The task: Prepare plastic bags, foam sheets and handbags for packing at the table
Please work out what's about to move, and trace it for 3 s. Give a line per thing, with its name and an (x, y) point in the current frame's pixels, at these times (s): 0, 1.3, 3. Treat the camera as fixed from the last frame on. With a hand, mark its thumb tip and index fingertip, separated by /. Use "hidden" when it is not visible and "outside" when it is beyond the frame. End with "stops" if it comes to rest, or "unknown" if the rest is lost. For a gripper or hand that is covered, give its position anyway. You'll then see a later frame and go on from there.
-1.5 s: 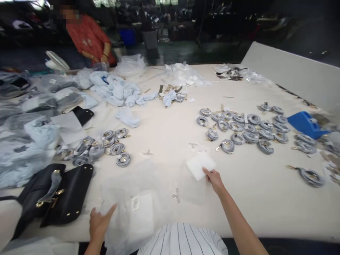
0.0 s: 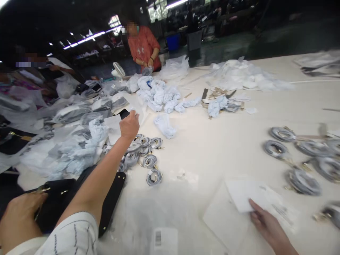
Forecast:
small white foam sheet: (245, 194) outside outside
large white foam sheet: (135, 111) outside outside
left hand: (137, 117)/(135, 116) outside outside/(248, 242)
right hand: (249, 200)/(259, 209) outside outside

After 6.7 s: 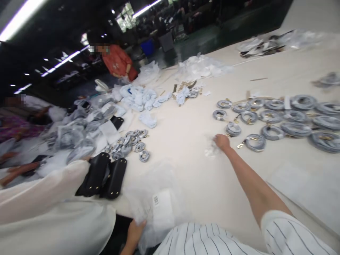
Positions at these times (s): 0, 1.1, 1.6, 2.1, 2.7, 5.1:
large clear plastic bag with barcode label: (154, 202) (180, 185) (195, 173) (203, 185) (164, 164) (164, 164)
small clear plastic wrapper: (211, 146) (299, 137) hidden hidden hidden hidden
black handbag with wrapped handle: (95, 174) (95, 174) (95, 174) (95, 174) (95, 174) (102, 188)
left hand: (146, 221)/(144, 218) (166, 192)/(162, 190) (176, 187)/(170, 180) (184, 197)/(179, 197) (65, 184)/(62, 186) outside
right hand: (215, 139)/(216, 140) (306, 140)/(308, 139) (230, 161)/(233, 151) (184, 174)/(179, 166) (152, 174)/(155, 170) (106, 184)/(109, 184)

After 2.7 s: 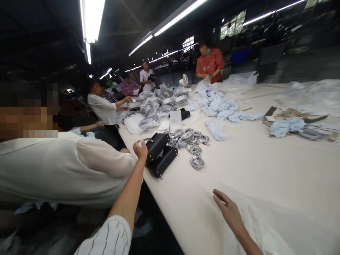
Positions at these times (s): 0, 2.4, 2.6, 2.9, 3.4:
black handbag with wrapped handle: (156, 145) (155, 160) (153, 160) (137, 169) (106, 196)
black handbag with wrapped handle: hidden (94, 211) (91, 207) (92, 200) (78, 218)
left hand: (144, 142)/(141, 141) (115, 198)/(121, 190) (109, 195)/(114, 189) (104, 189)/(116, 185) (94, 197)/(95, 197)
right hand: (215, 195)/(214, 191) (160, 161)/(161, 162) (159, 159)/(161, 159) (122, 179)/(126, 177) (136, 192)/(132, 190)

